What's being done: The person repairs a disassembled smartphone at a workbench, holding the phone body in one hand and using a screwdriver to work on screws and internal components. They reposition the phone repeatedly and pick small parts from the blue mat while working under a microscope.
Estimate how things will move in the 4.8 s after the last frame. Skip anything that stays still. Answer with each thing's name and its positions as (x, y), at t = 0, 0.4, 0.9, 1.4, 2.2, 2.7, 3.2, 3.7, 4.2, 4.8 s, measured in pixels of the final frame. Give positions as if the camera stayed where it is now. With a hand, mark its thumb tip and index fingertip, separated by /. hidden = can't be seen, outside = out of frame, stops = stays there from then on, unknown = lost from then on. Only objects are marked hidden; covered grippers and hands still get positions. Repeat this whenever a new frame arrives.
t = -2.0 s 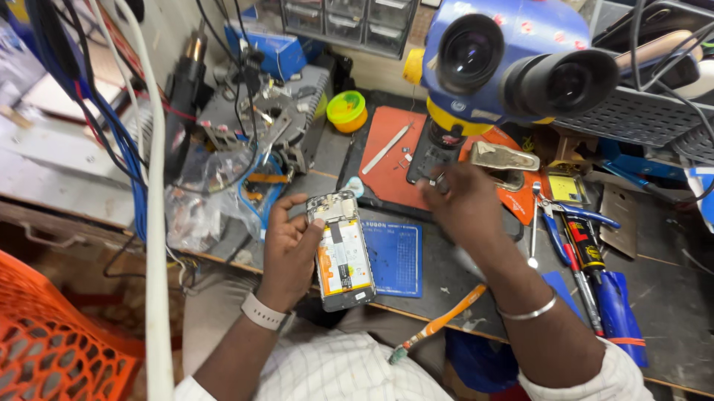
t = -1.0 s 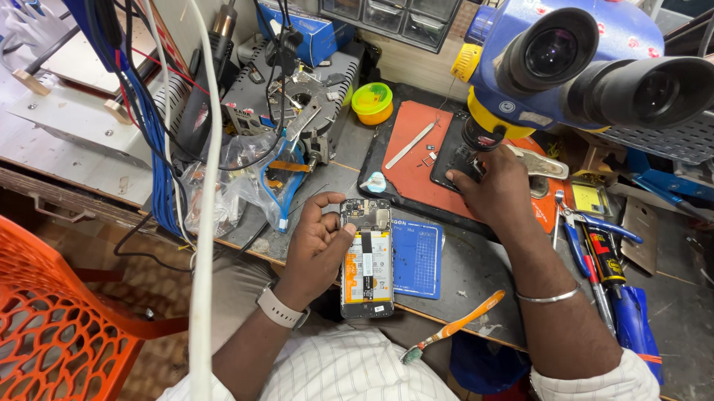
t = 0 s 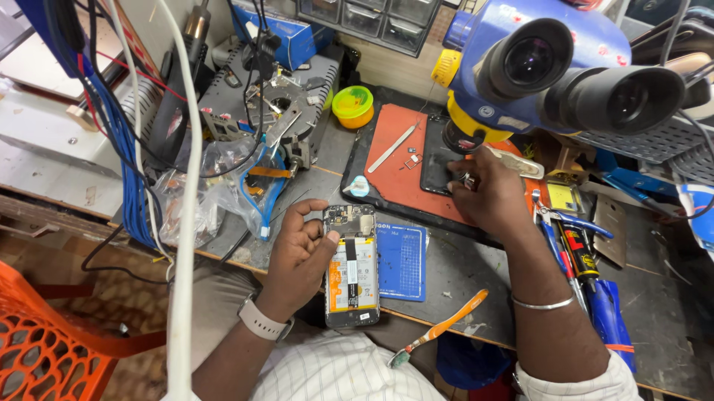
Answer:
opened smartphone body: (350, 265) (350, 266) (352, 266) (353, 263) (354, 263) (355, 262) (353, 261) (347, 267) (347, 283) (349, 269)
metal precision screwdriver: (469, 180) (475, 173) (483, 181) (492, 190) (463, 178) (459, 176) (460, 194) (443, 210) (414, 218) (408, 233)
small black motherboard cover: hidden hidden hidden hidden hidden hidden (416, 196) (401, 213) (372, 231) hidden
left hand: (335, 237)/(327, 202) (335, 240)/(327, 205) (336, 238)/(328, 203) (333, 237)/(325, 204) (337, 236)/(329, 202) (337, 237)/(328, 203) (336, 234)/(328, 199) (335, 235)/(332, 220) (350, 245)/(349, 224) (336, 244)/(338, 234)
right hand: (455, 185)/(471, 165) (456, 177)/(470, 160) (453, 161)/(456, 154) (470, 164)/(476, 153) (427, 191)/(457, 159) (436, 188)/(447, 163) (435, 203)/(421, 195) (409, 217)/(416, 196) (389, 228)/(390, 215) (382, 251)/(378, 241)

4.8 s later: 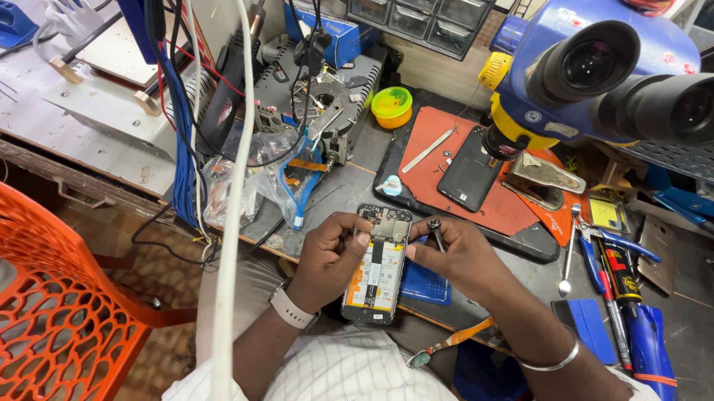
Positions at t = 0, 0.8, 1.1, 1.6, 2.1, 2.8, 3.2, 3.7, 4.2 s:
opened smartphone body: (376, 265) (382, 265) (377, 263) (381, 270) (384, 276) (377, 286) (359, 269) (349, 253) (353, 256)
metal precision screwdriver: (437, 236) (435, 234) (443, 228) (465, 226) (445, 227) (435, 229) (457, 209) (438, 218) (429, 228)
small black motherboard cover: hidden hidden hidden (414, 227) (400, 240) (391, 250) (367, 224) (357, 211) (362, 218)
left hand: (366, 240)/(368, 230) (372, 245)/(375, 235) (366, 238)/(368, 225) (384, 245)/(381, 202) (385, 264)/(389, 212) (377, 242)/(382, 218) (358, 230)/(359, 212) (352, 218)/(358, 197) (360, 222)/(365, 202)
right hand: (410, 251)/(407, 241) (409, 246)/(415, 244) (417, 234)/(411, 230) (438, 219)/(438, 210) (414, 230)/(419, 223) (406, 235)/(404, 231) (441, 199)/(427, 217) (433, 222)/(441, 191) (426, 230)/(431, 204)

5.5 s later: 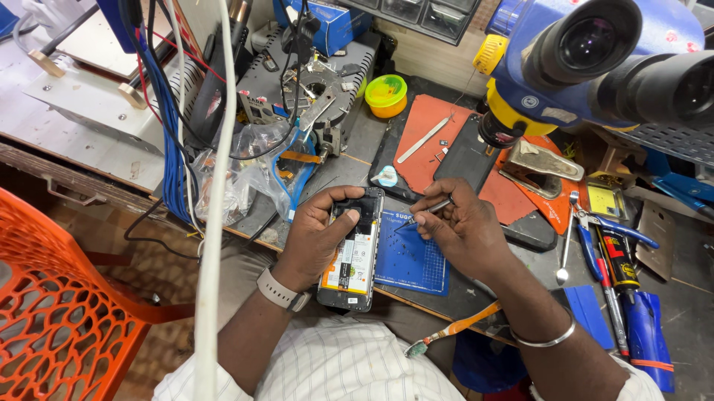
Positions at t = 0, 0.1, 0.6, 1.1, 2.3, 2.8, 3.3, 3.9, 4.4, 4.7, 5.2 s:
opened smartphone body: (351, 250) (352, 249) (352, 252) (352, 252) (353, 253) (352, 253) (361, 254) (363, 262) stops
metal precision screwdriver: (423, 214) (424, 213) (426, 216) (430, 213) (428, 212) (431, 207) (446, 197) (437, 201) (435, 202) (434, 201) (424, 210)
small black motherboard cover: (359, 211) (360, 210) (359, 213) (360, 213) (360, 213) (359, 214) (371, 214) (378, 223) stops
left hand: (357, 215)/(364, 196) (358, 215)/(364, 196) (359, 217)/(366, 196) (359, 216)/(367, 197) (360, 217)/(366, 196) (360, 217)/(367, 197) (369, 222)/(375, 202) (377, 230)/(384, 203) stops
right hand: (420, 218)/(428, 194) (422, 215)/(432, 193) (421, 218)/(430, 194) (424, 216)/(435, 192) (421, 214)/(432, 194) (425, 207)/(438, 189) (441, 198)/(456, 179) (436, 205)/(450, 187) (433, 207)/(446, 189) (432, 206)/(445, 188) (413, 227)/(427, 187)

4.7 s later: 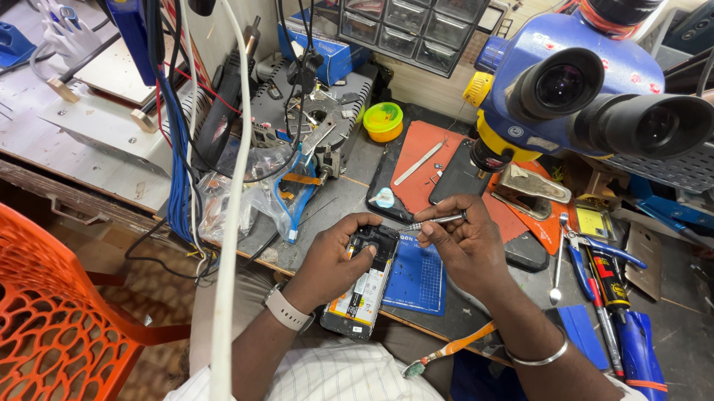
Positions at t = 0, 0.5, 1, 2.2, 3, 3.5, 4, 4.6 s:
metal precision screwdriver: (430, 222) (420, 230) (418, 232) (424, 244) (437, 226) (423, 227) stops
left hand: (374, 251)/(380, 225) (375, 250)/(382, 222) (375, 252)/(382, 226) (357, 238)/(368, 212) (368, 251)/(369, 222) (372, 254)/(372, 228) stops
right hand: (427, 226)/(439, 209) (410, 247)/(422, 208) (408, 244)/(427, 195) (417, 249)/(419, 215) (434, 231)/(444, 198) (423, 233)/(432, 203) stops

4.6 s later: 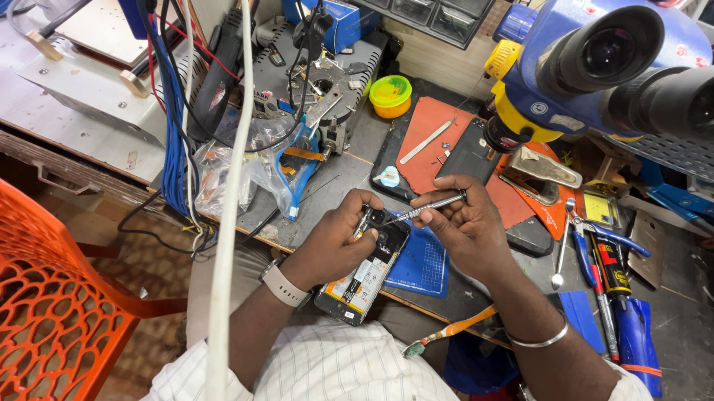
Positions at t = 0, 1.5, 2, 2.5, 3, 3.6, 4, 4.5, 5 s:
metal precision screwdriver: (426, 208) (424, 221) (406, 223) (412, 218) (408, 223) (406, 224) (418, 218) (416, 236) (414, 236)
small black motherboard cover: (387, 233) (387, 233) (386, 232) (384, 233) (382, 233) (381, 235) (382, 233) (368, 216) (368, 216)
left hand: (373, 235)/(375, 206) (373, 234)/(374, 205) (374, 233)/(375, 203) (373, 232)/(373, 204) (373, 233)/(372, 205) (370, 236)/(379, 212) (370, 236)/(378, 213) (355, 218)/(360, 191) (355, 219)/(361, 192)
right hand: (427, 214)/(438, 185) (414, 228)/(431, 202) (402, 231)/(402, 203) (404, 228)/(413, 195) (400, 231)/(409, 202) (402, 237)/(410, 203) (413, 225)/(425, 193) (415, 248)/(406, 215) (412, 245)/(407, 212)

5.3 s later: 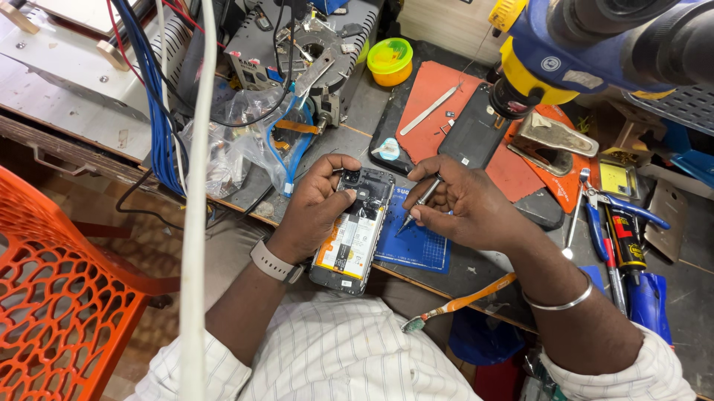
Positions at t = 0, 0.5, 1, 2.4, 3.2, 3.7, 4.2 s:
opened smartphone body: (353, 232) (357, 240) (360, 246) (359, 247) (359, 244) (357, 237) (357, 237)
metal precision screwdriver: (419, 205) (446, 181) (432, 179) (419, 190) (435, 181) (427, 221) (433, 213)
small black motherboard cover: (367, 190) (378, 199) (386, 209) (384, 211) (383, 207) (376, 196) (376, 198)
left hand: (353, 194)/(358, 166) (368, 205)/(375, 171) (372, 214)/(382, 180) (374, 219)/(387, 184) (376, 214)/(386, 180) (366, 199)/(375, 185) (367, 201)/(377, 187)
right hand: (414, 214)/(413, 180) (444, 189)/(451, 150) (425, 188)/(439, 154) (406, 201)/(420, 166) (422, 189)/(440, 144) (424, 233)/(415, 197) (429, 222)/(426, 183)

